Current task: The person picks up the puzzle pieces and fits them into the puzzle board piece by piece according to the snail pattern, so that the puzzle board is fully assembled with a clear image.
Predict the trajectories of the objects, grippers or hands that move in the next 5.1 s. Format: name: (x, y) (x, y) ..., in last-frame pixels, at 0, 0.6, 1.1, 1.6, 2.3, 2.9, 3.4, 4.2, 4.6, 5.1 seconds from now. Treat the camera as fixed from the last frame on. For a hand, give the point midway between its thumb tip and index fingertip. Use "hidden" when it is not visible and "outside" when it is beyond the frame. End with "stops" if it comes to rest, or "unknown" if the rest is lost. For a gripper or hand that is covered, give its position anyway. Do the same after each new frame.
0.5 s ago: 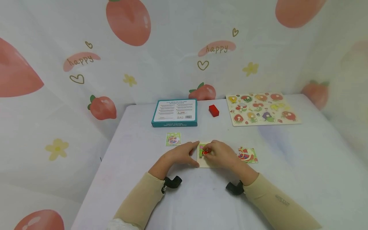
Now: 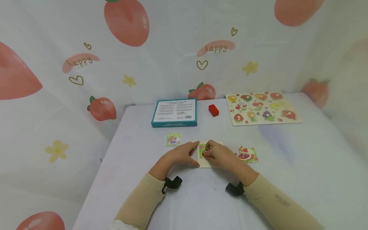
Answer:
red and white puzzle piece with snail shell spiral: (244, 151) (244, 151) (244, 151) (244, 151) (244, 151) (244, 151) (243, 151) (244, 145) (245, 134) (239, 130)
right hand: (202, 159) (202, 154) (212, 146) (230, 138) (244, 136) (243, 153) (243, 153) (241, 143) (241, 128) (237, 124)

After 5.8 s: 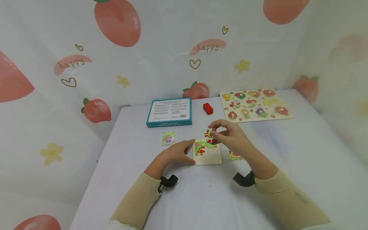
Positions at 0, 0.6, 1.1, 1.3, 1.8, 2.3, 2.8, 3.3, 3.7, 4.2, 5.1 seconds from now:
red and white puzzle piece with snail shell spiral: (210, 137) (205, 147) (205, 150) stops
pale green puzzle piece with red tab: (246, 147) (246, 147) (246, 147) (246, 147) (246, 147) (246, 147) (246, 147) (246, 147) (246, 147) (245, 147) (247, 138)
right hand: (208, 131) (204, 140) (206, 145) (206, 145) (204, 154) (204, 154) (212, 145) (230, 139) (244, 144) (245, 152) (247, 142)

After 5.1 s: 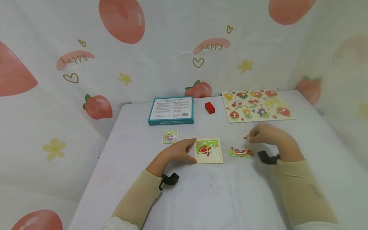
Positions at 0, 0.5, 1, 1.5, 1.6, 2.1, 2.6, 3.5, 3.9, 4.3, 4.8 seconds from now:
pale green puzzle piece with red tab: (249, 138) (249, 127) (236, 124) (218, 142) (216, 146) (214, 148) stops
right hand: (249, 142) (247, 130) (236, 125) (218, 141) (216, 144) (214, 148) (216, 150) (213, 152) stops

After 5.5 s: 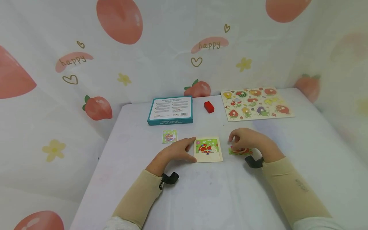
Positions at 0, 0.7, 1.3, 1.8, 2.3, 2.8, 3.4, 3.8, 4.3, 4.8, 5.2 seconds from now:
green corner puzzle piece: (232, 151) (231, 149) (229, 136) (211, 140) (201, 155) stops
right hand: (230, 148) (233, 153) (230, 140) (212, 144) (202, 158) (198, 159) (199, 158) (201, 155) (221, 146) (240, 150) (242, 156)

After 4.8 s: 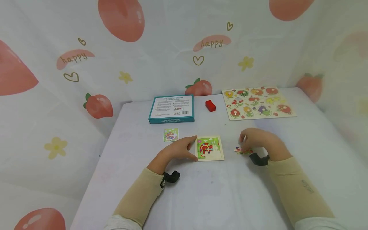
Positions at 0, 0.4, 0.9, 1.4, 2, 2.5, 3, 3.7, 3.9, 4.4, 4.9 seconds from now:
puzzle piece with purple shell section: (240, 150) (239, 150) (238, 143) (226, 137) (211, 148) (209, 153) stops
right hand: (241, 150) (243, 155) (241, 148) (229, 142) (213, 152) (211, 157) (207, 158) (211, 161) (209, 160) (227, 151) (247, 153)

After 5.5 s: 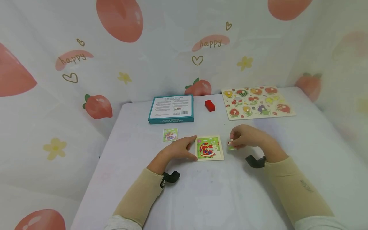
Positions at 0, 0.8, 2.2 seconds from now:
green and orange corner puzzle piece: (232, 144) (217, 152) (217, 154)
right hand: (230, 144) (215, 150) (215, 151)

